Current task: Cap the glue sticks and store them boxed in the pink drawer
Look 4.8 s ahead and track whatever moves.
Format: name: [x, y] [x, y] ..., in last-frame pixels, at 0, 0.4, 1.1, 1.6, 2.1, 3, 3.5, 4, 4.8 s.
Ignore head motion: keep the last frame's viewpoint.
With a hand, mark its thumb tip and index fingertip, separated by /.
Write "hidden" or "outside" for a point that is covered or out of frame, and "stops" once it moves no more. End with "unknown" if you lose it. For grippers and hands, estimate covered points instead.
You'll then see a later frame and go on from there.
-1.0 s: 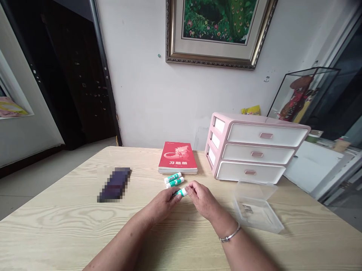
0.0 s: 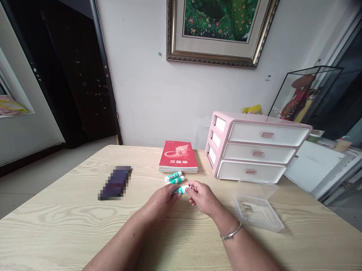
green and white glue stick: [179, 191] [179, 191] [179, 192] [173, 192] [164, 190] [181, 198] [177, 210] stops
green and white glue stick: [176, 181] [176, 181] [176, 181] [176, 181] [176, 181] [176, 181] [176, 181] [178, 181] [183, 185]
white glue stick cap: [186, 188] [185, 188] [185, 190] [178, 184] [181, 189] [186, 197] [185, 201] stops
white glue stick cap: hidden hidden hidden hidden [197, 189] [196, 189] [198, 187] [190, 191] [194, 178]
left hand: [182, 194]/[183, 191] [182, 193]/[183, 192] [182, 195]/[182, 191] [178, 185]/[178, 192] [167, 177]/[165, 195] [184, 201]/[180, 201] [176, 185]/[177, 179] [176, 185]/[177, 180] [182, 188]/[184, 188]
right hand: [185, 188]/[183, 187] [185, 188]/[183, 187] [186, 185]/[186, 188] [197, 176]/[191, 179] [204, 172]/[199, 176] [196, 185]/[198, 185] [196, 187]/[197, 187] [189, 192]/[189, 190] [197, 177]/[194, 174]

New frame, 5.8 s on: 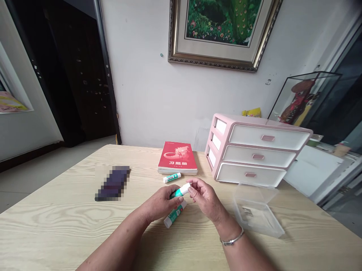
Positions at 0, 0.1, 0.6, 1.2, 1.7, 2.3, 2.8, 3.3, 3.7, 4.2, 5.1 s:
green and white glue stick: [179, 193] [179, 193] [179, 195] [179, 193] [179, 193] [164, 188] [160, 190] [165, 189] [175, 195] [178, 206] [178, 206]
white glue stick cap: [186, 187] [185, 188] [185, 192] [185, 190] [185, 190] [167, 180] [162, 182] [167, 183] [182, 192] [186, 198] [186, 198]
left hand: [184, 198]/[182, 200] [183, 198]/[182, 199] [184, 198]/[184, 199] [182, 198]/[181, 198] [181, 198]/[183, 194] [168, 176]/[167, 193] [163, 177]/[164, 194] [167, 178]/[167, 196] [180, 193]/[178, 198] [172, 183]/[175, 177] [172, 182]/[171, 181]
right hand: [189, 188]/[186, 183] [188, 189]/[185, 184] [185, 188]/[185, 189] [186, 187]/[184, 189] [185, 188]/[184, 191] [192, 182]/[188, 186] [192, 182]/[188, 187] [196, 179]/[191, 184] [197, 183]/[195, 180] [193, 188]/[189, 179] [190, 184]/[188, 177]

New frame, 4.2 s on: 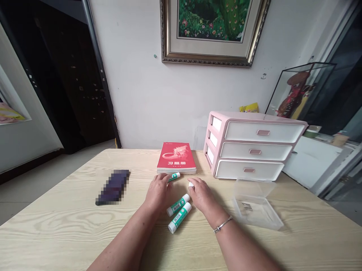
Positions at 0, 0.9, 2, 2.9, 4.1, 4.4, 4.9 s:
green and white glue stick: [173, 177] [171, 179] [178, 186] stops
white glue stick cap: [191, 184] [189, 183] [190, 178] [184, 184] stops
left hand: [171, 184]/[174, 177] [171, 182]/[171, 181] [184, 187]/[184, 191] [182, 191]/[184, 188] [182, 192]/[183, 193] [182, 192]/[184, 194] [181, 191]/[184, 191]
right hand: [192, 187]/[188, 179] [189, 183]/[186, 176] [194, 178]/[189, 171] [188, 186]/[183, 177] [186, 185]/[183, 184] stops

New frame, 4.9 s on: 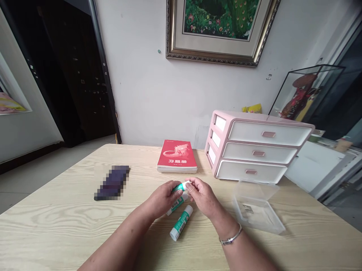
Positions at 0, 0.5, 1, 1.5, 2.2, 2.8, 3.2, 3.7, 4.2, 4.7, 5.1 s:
green and white glue stick: [182, 223] [182, 223] [182, 223] [182, 223] [197, 227] [257, 206] [258, 213] [260, 224] stops
green and white glue stick: [177, 205] [177, 205] [177, 205] [177, 205] [177, 205] [177, 205] [177, 205] [177, 205] [182, 203] [181, 206] [187, 200]
green and white glue stick: [179, 188] [179, 188] [165, 189] [165, 186] [174, 190] [173, 190] [173, 190] [181, 195] [244, 202] [252, 210] [252, 211]
white glue stick cap: [189, 209] [189, 209] [189, 209] [189, 209] [196, 214] [247, 201] [248, 208] [249, 221] stops
white glue stick cap: [185, 196] [185, 196] [185, 196] [185, 196] [185, 196] [185, 196] [185, 196] [186, 198] [188, 200] [187, 200] [194, 194]
white glue stick cap: [186, 185] [185, 185] [167, 181] [173, 184] [179, 187] [179, 187] [179, 187] [181, 185] [234, 197] [242, 206] [243, 208]
left hand: [182, 191]/[184, 190] [182, 192]/[184, 187] [168, 174]/[169, 190] [167, 173]/[167, 188] [181, 193]/[174, 196] [180, 193]/[174, 197] [181, 193]/[176, 196] [182, 195]/[190, 186] [185, 206]/[181, 199] [182, 212]/[177, 208] [189, 205]/[184, 208]
right hand: [187, 183]/[184, 182] [186, 182]/[185, 184] [184, 187]/[182, 184] [190, 185]/[187, 188] [201, 239]/[195, 222] [271, 211]/[262, 207] unknown

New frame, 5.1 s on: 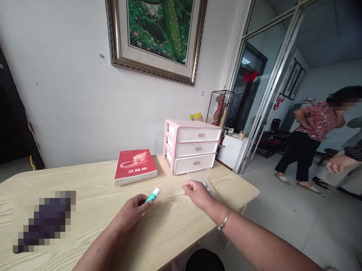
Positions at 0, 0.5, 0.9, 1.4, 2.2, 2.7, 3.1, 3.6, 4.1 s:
green and white glue stick: [150, 199] [162, 201] [203, 185] [198, 187] [199, 187] hidden hidden hidden hidden
white glue stick cap: [156, 192] [164, 191] [197, 183] [192, 187] [191, 188] hidden hidden hidden hidden
clear plastic box with hinged lid: [201, 187] [201, 187] [201, 187] [201, 187] [202, 191] [185, 202] stops
left hand: [153, 201]/[149, 207] [157, 208]/[163, 205] [155, 206]/[156, 208] [153, 206]/[154, 210] [151, 203]/[149, 207] [167, 215]/[169, 191] [169, 208]/[174, 195] [171, 210]/[175, 201] [173, 210]/[177, 201]
right hand: [184, 188]/[181, 189] [163, 197]/[160, 196] [203, 187]/[200, 185] [204, 187]/[198, 187] [207, 178]/[202, 171] [193, 197]/[185, 192] [193, 203]/[185, 193] [191, 213]/[186, 197] [192, 210]/[184, 198]

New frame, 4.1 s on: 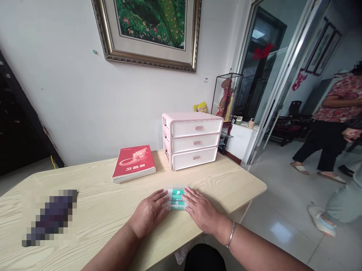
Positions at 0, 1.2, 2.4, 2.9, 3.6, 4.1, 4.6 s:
clear plastic box with hinged lid: [177, 199] [180, 197] [185, 175] [197, 153] [197, 164] [198, 164] hidden
white drawer with pink handle: [196, 158] [196, 158] [199, 161] [204, 171] [206, 172] [207, 172] [203, 166]
left hand: [167, 208]/[172, 199] [170, 210]/[177, 186] [182, 185]/[180, 167] [198, 160]/[190, 148] [195, 166]/[193, 162] [181, 163]/[180, 163] [126, 190]/[126, 190]
right hand: [187, 209]/[179, 196] [195, 189]/[191, 185] [199, 158]/[198, 163] [205, 167]/[204, 171] [207, 170]/[205, 173] [207, 169]/[205, 172] [202, 163]/[201, 167]

